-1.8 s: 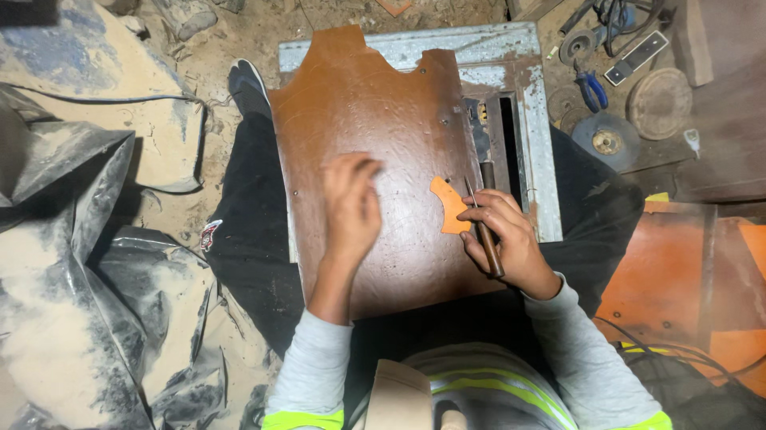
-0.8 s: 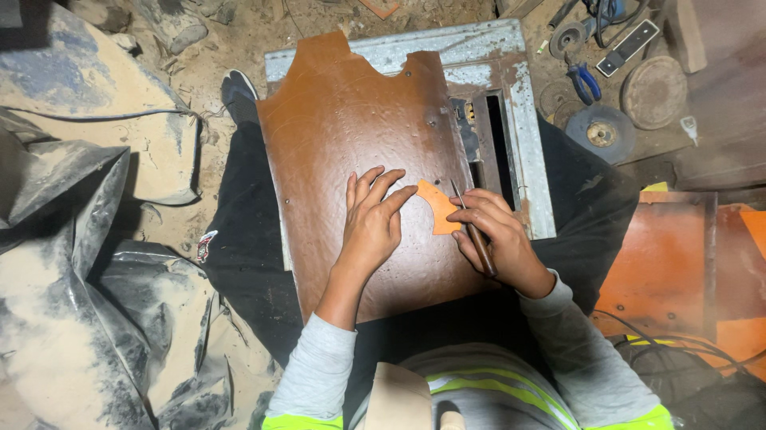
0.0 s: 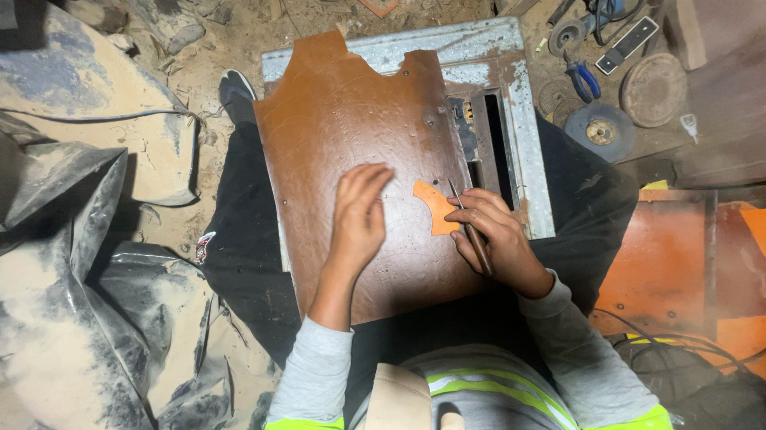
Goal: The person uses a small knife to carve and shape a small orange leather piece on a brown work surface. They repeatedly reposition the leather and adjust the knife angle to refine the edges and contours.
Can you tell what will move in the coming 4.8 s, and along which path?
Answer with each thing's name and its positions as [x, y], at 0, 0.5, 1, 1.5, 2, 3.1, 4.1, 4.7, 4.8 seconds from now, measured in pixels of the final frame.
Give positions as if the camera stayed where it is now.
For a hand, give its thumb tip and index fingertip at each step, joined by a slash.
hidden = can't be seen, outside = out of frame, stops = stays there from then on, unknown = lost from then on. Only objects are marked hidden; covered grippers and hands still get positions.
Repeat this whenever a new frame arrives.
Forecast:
small wooden-handled knife: [473, 234] [472, 235] [528, 213] [474, 234] [473, 232] [476, 170] [499, 257] [483, 263] [483, 264]
left hand: [373, 196]/[395, 171] [422, 225]/[436, 202] [413, 224]/[437, 205] [416, 223]/[437, 205] [428, 227]/[438, 206] [445, 233]/[439, 203] [444, 231]/[438, 203] [423, 217]/[436, 204] [428, 220]/[436, 206]
right hand: [454, 237]/[451, 218] [455, 236]/[452, 217] [507, 189]/[500, 169] [450, 237]/[452, 217] [450, 236]/[453, 217] [457, 164]/[451, 175] [483, 234]/[482, 246] [460, 255]/[457, 250] [460, 256]/[459, 249]

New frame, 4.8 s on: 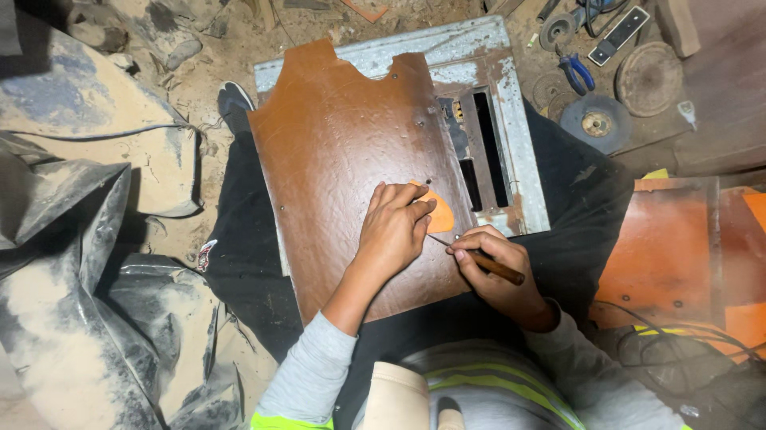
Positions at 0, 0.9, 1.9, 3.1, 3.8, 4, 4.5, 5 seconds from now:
small curved orange piece: [438, 211] [420, 191] [422, 189] [425, 202] [426, 213] [431, 220] [429, 203] [426, 196]
small wooden-handled knife: [481, 260] [500, 167] [426, 125] [431, 170] [410, 182] [422, 203] [460, 205] [444, 230]
left hand: [425, 219]/[433, 205] [455, 226]/[440, 207] [455, 222]/[445, 204] [443, 232]/[400, 179] stops
right hand: [458, 254]/[456, 247] [476, 173]/[473, 168] [416, 143]/[424, 144] [418, 192]/[433, 191] [409, 196]/[416, 189] [422, 202]/[419, 202] [439, 213]/[433, 203] [428, 227]/[424, 213]

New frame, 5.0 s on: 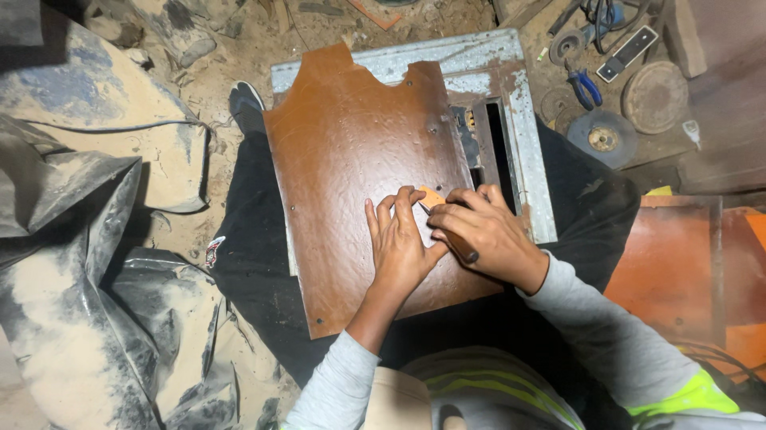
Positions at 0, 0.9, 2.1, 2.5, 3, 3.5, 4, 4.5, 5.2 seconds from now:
small curved orange piece: [433, 203] [443, 216] [443, 215] [443, 214] [444, 215] [441, 213] [333, 220] [319, 223] [345, 263]
small wooden-handled knife: [451, 236] [516, 210] [494, 177] [476, 177] [493, 232] [557, 240] [542, 237] [490, 230] [508, 247]
left hand: [446, 241]/[412, 188] [428, 221]/[420, 185] [439, 230]/[431, 207] [439, 231]/[433, 206] [440, 233]/[433, 207] [461, 236]/[436, 214] [346, 243]/[323, 221] [334, 243]/[308, 222] [358, 285]/[331, 272]
right hand: [436, 233]/[432, 219] [494, 204]/[488, 203] [476, 176]/[470, 176] [455, 179]/[452, 182] [474, 224]/[470, 223] [540, 232]/[526, 229] [524, 222]/[513, 211] [480, 221]/[477, 212] [496, 234]/[493, 225]

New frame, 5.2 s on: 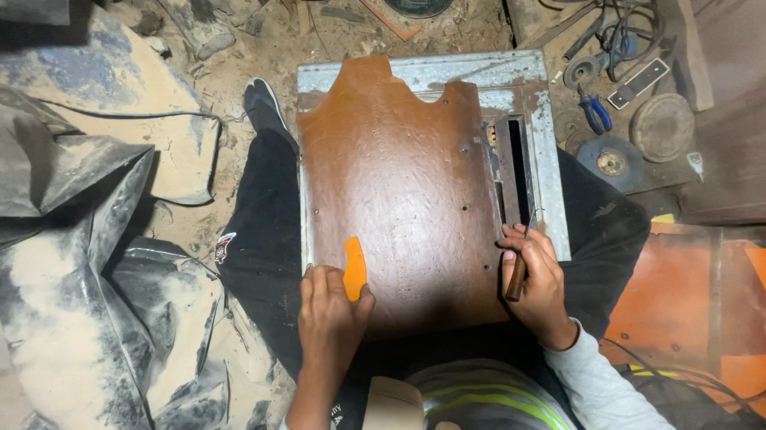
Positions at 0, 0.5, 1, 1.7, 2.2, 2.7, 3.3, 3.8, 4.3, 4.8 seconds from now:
small curved orange piece: [354, 268] [408, 230] [480, 175] [485, 174] [485, 203] [486, 219] [461, 194] [441, 173] [449, 178] [448, 189]
small wooden-handled knife: [519, 263] [546, 248] [511, 195] [521, 189] [524, 217] [531, 226] [502, 173] [490, 190] [496, 198] [484, 202]
large brown sheet with cut-outs: [395, 205] [395, 202] [395, 202] [395, 202] [394, 210] [395, 221] stops
left hand: [366, 290]/[339, 275] [397, 226]/[397, 229] [433, 168]/[438, 154] [301, 240]/[292, 229] [316, 328]/[290, 298] [305, 284]/[297, 267] [465, 198]/[469, 173] [428, 177]/[426, 187] [431, 167]/[431, 163] [404, 181]/[417, 167]
right hand: [508, 249]/[506, 240] [529, 231]/[521, 224] [485, 189]/[493, 174] [500, 181]/[503, 172] [501, 205]/[504, 199] [503, 215]/[507, 205] [468, 167]/[474, 160] [464, 175]/[458, 176] [475, 191]/[476, 179] [460, 206]/[465, 185]

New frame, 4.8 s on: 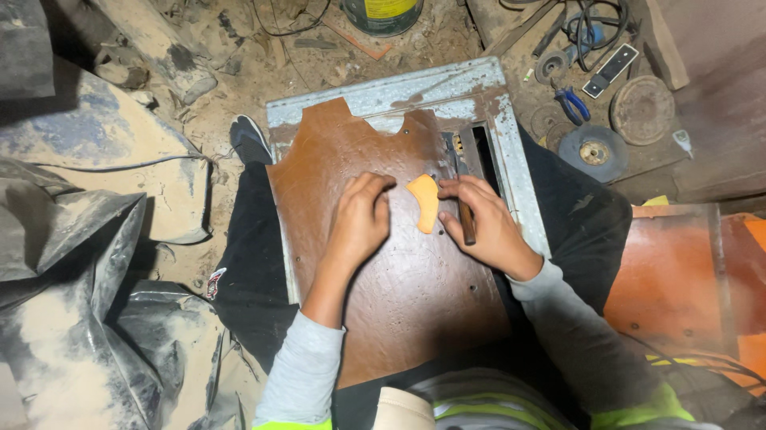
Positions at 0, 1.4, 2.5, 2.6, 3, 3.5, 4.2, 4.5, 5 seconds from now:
small curved orange piece: [425, 201] [423, 195] [425, 193] [425, 193] [424, 193] [426, 192] [424, 189] [425, 189] [441, 198]
small wooden-handled knife: [463, 209] [454, 217] [469, 214] [474, 211] [461, 218] [459, 218] [471, 209] [461, 214] [469, 225]
left hand: [382, 198]/[393, 183] [383, 200]/[400, 180] [379, 196]/[398, 178] [377, 196]/[397, 179] [380, 199]/[400, 181] [382, 201]/[405, 180] [389, 193]/[404, 170] [391, 193]/[404, 174] [401, 200]/[425, 179]
right hand: [441, 216]/[442, 194] [435, 227]/[435, 203] [461, 215]/[449, 196] [463, 211]/[455, 192] [440, 224]/[440, 202] [438, 226]/[439, 203] [464, 214]/[451, 189] [446, 221]/[443, 196] [448, 231]/[449, 206]

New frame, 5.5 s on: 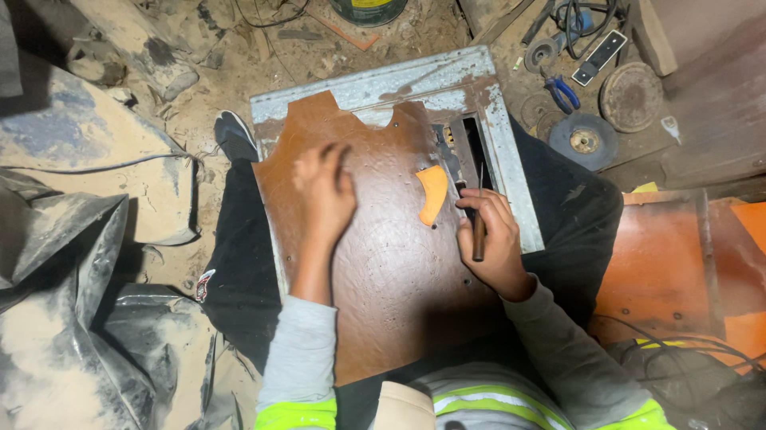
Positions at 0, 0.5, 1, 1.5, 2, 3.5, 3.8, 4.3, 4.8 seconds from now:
small curved orange piece: [433, 193] [422, 187] [397, 161] [400, 164] [422, 168] [444, 211] [444, 211] [433, 215] [435, 214]
small wooden-handled knife: [479, 223] [443, 210] [465, 121] [453, 169] [481, 199] [489, 240] [469, 277] [466, 243] [467, 244]
large brown sheet with cut-outs: [370, 234] [370, 237] [355, 228] [353, 228] [353, 228] [358, 239] [348, 241] stops
left hand: [346, 172]/[347, 146] [262, 195]/[251, 178] [258, 235]/[233, 223] [385, 167]/[392, 143] [416, 180]/[410, 159] [318, 324]/[270, 300] [295, 314]/[251, 291] [393, 218]/[406, 199] [392, 224]/[410, 205]
right hand: [465, 220]/[460, 205] [447, 211]/[429, 192] [451, 130]/[437, 122] [446, 181]/[434, 159] [474, 202]/[463, 188] [476, 242]/[471, 223] [457, 275]/[454, 258] [442, 249]/[447, 226] [447, 244]/[448, 228]

